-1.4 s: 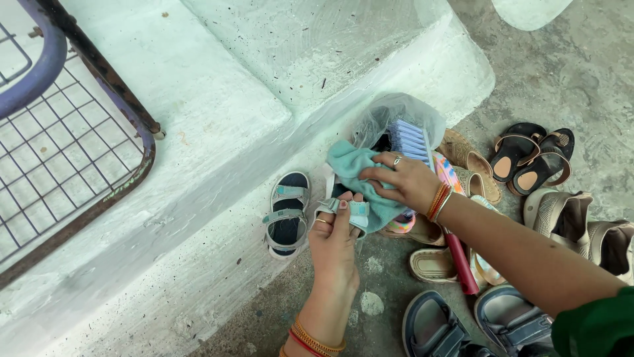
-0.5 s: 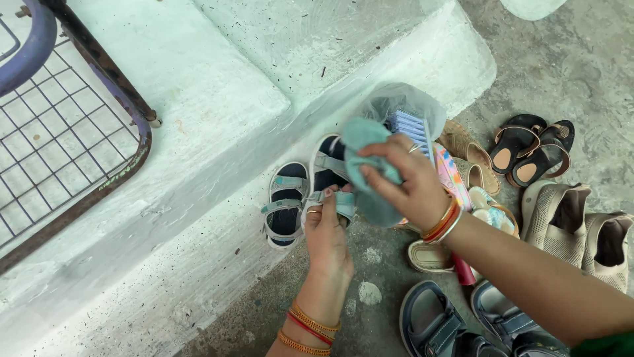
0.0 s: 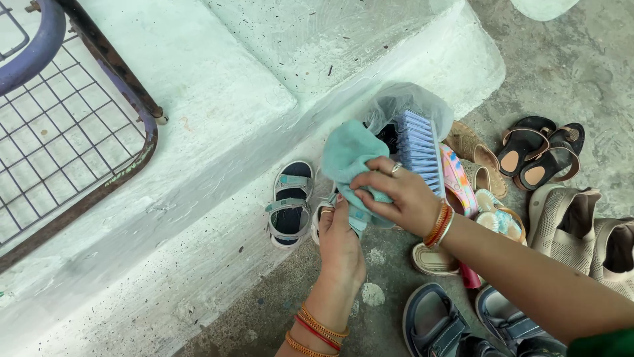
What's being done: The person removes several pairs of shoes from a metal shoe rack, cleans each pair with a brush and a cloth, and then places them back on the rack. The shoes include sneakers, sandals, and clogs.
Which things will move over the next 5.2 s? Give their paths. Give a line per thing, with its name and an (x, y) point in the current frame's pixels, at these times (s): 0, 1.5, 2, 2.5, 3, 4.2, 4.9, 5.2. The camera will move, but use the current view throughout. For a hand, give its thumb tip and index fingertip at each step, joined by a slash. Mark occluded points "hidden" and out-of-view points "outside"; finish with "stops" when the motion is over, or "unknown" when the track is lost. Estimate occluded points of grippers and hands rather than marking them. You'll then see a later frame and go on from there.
grey and teal child's sandal: (291, 203) (289, 200) (289, 212) (282, 209) (247, 149) hidden hidden hidden
grey and teal child's sandal: (337, 203) (328, 213) (328, 221) (324, 217) (342, 158) hidden hidden hidden
left hand: (338, 199)/(346, 198) (305, 250)/(302, 232) (293, 237)/(257, 216) (286, 228)/(266, 224) (282, 229)/(225, 183) unknown
right hand: (360, 198)/(355, 186) (328, 272)/(323, 252) (337, 247)/(348, 235) (337, 237)/(339, 223) (389, 222)/(357, 188) unknown

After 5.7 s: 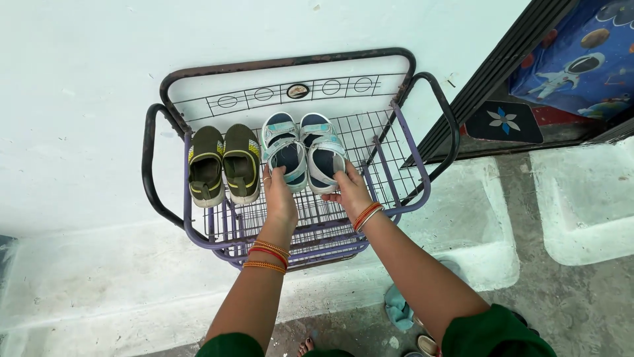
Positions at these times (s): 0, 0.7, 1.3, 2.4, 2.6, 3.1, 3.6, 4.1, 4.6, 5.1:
grey and teal child's sandal: (323, 152) (313, 142) (312, 140) (311, 139) (311, 139) (311, 139) (311, 139) hidden hidden hidden
left hand: (281, 169)/(271, 163) (279, 154)/(264, 157) (294, 171)/(260, 144) (294, 175)/(263, 151) (295, 176)/(263, 151) (300, 178)/(270, 152) (391, 220)/(371, 192) (456, 260)/(452, 244) (432, 270)/(433, 264) (424, 262)/(425, 257)
right hand: (336, 173)/(328, 160) (326, 145)/(326, 146) (313, 167)/(332, 142) (326, 165)/(337, 149) (331, 183)/(343, 164) (351, 204)/(354, 187) (424, 242)/(425, 225) (466, 259)/(467, 248) (435, 268)/(436, 261) (430, 263)/(432, 263)

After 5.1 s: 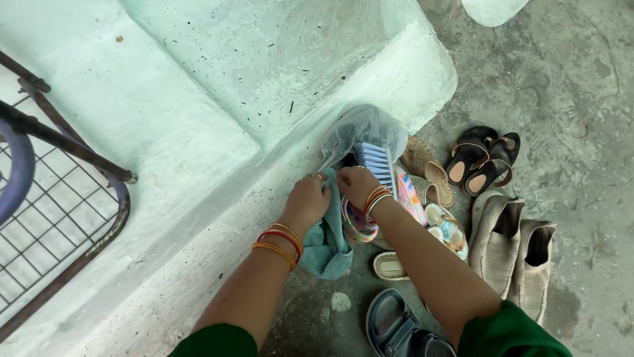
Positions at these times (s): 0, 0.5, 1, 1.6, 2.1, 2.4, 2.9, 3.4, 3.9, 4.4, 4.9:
translucent plastic bag: (364, 134) (347, 158) (351, 162) (347, 168) (337, 202) (334, 216) (351, 218) (383, 206) (335, 161) stops
black lace-up sneaker: hidden hidden hidden hidden (321, 228) (314, 251) (392, 172) (390, 168) (338, 236) (263, 267) (250, 265)
black lace-up sneaker: hidden hidden hidden hidden (336, 222) (342, 234) (369, 152) (370, 152) (371, 182) (310, 221) (282, 244)
left hand: (326, 187)/(323, 176) (322, 193)/(319, 173) (322, 180)/(331, 170) (316, 192)/(322, 181) (298, 208)/(302, 175) (290, 192)/(290, 188) (310, 210)/(309, 201) (362, 194)/(363, 193) (312, 180)/(320, 172) (246, 210)/(260, 226) (264, 230)/(243, 230)
right hand: (337, 180)/(339, 178) (360, 197)/(365, 193) (335, 196)/(330, 182) (321, 195)/(327, 183) (331, 182)/(335, 198) (364, 191)/(368, 205) (423, 132)/(401, 136) (419, 135)/(403, 135) (356, 198)/(355, 196) (270, 285)/(282, 261) (285, 278)/(279, 255)

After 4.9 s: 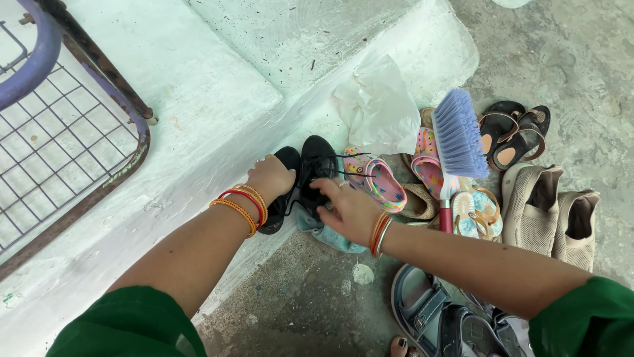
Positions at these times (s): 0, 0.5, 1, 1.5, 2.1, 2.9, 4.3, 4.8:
blue-bristled brush with red handle: (458, 149) (454, 136) (444, 138) (473, 140) (476, 136) (470, 117) (358, 110) (423, 103)
black lace-up sneaker: (280, 188) (277, 157) stops
black lace-up sneaker: (318, 174) (320, 169) (321, 164) (320, 161) (323, 158) (332, 171) (313, 152) (316, 135)
left hand: (295, 175)/(272, 176) (307, 196)/(305, 194) (329, 180)/(329, 178) (319, 177)/(315, 179) (317, 170)/(311, 172) (325, 179)/(318, 172) (282, 134)/(299, 149) (286, 135)/(300, 160)
right hand: (320, 213)/(314, 186) (436, 159)/(494, 126) (431, 196)/(437, 163) (416, 209)/(442, 174) (421, 205)/(430, 194) (449, 175)/(476, 159) (428, 167)/(426, 168) (436, 153)/(442, 170)

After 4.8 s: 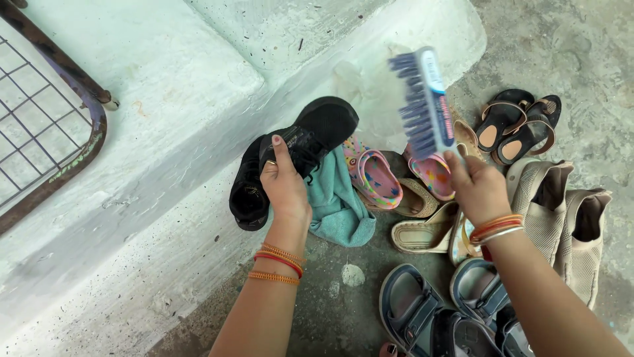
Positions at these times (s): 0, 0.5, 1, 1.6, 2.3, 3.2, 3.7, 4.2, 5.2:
blue-bristled brush with red handle: (429, 114) (380, 121) (392, 123) (405, 125) (420, 106) (413, 129) (427, 133) (412, 144) (387, 154)
black lace-up sneaker: (250, 185) (250, 185) (250, 185) (250, 185) (250, 185) (250, 185) (250, 185) (250, 185) (260, 171)
black lace-up sneaker: (309, 139) (305, 137) (304, 134) (318, 139) (310, 131) (301, 146) (309, 144) (327, 156) (320, 172)
left hand: (276, 139)/(292, 166) (329, 165)/(330, 166) (321, 172)/(320, 159) (316, 156)/(314, 149) (302, 142)/(304, 133) (324, 184)/(329, 176) (322, 153)/(314, 145) (320, 162)/(314, 172) (267, 179)/(242, 178)
right hand: (439, 161)/(445, 178) (438, 171)/(435, 177) (426, 176)/(431, 172) (437, 178)/(431, 183) (441, 170)/(444, 184) (436, 181)/(440, 202) (446, 179)/(445, 200) (439, 189)/(437, 216) (418, 200)/(416, 218)

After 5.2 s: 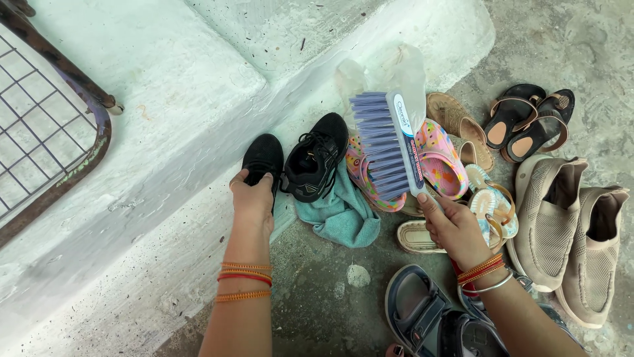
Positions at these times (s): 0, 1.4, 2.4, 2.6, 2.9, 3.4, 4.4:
blue-bristled brush with red handle: (391, 151) (371, 104) (427, 87) (375, 115) (334, 143) (419, 112) (372, 124)
black lace-up sneaker: (262, 169) (308, 131) (305, 110) (284, 121) (266, 126) (307, 117) (314, 117)
left hand: (271, 177)/(247, 176) (273, 141)/(265, 127) (246, 157)/(241, 126) (286, 171)/(236, 126) (310, 187)/(243, 129) (326, 193)/(243, 131) (193, 151)/(270, 154)
right hand: (423, 198)/(421, 216) (425, 175)/(431, 179) (441, 157)/(440, 175) (425, 170)/(429, 181) (418, 191)/(416, 202) (445, 161)/(438, 179) (426, 180)/(422, 193)

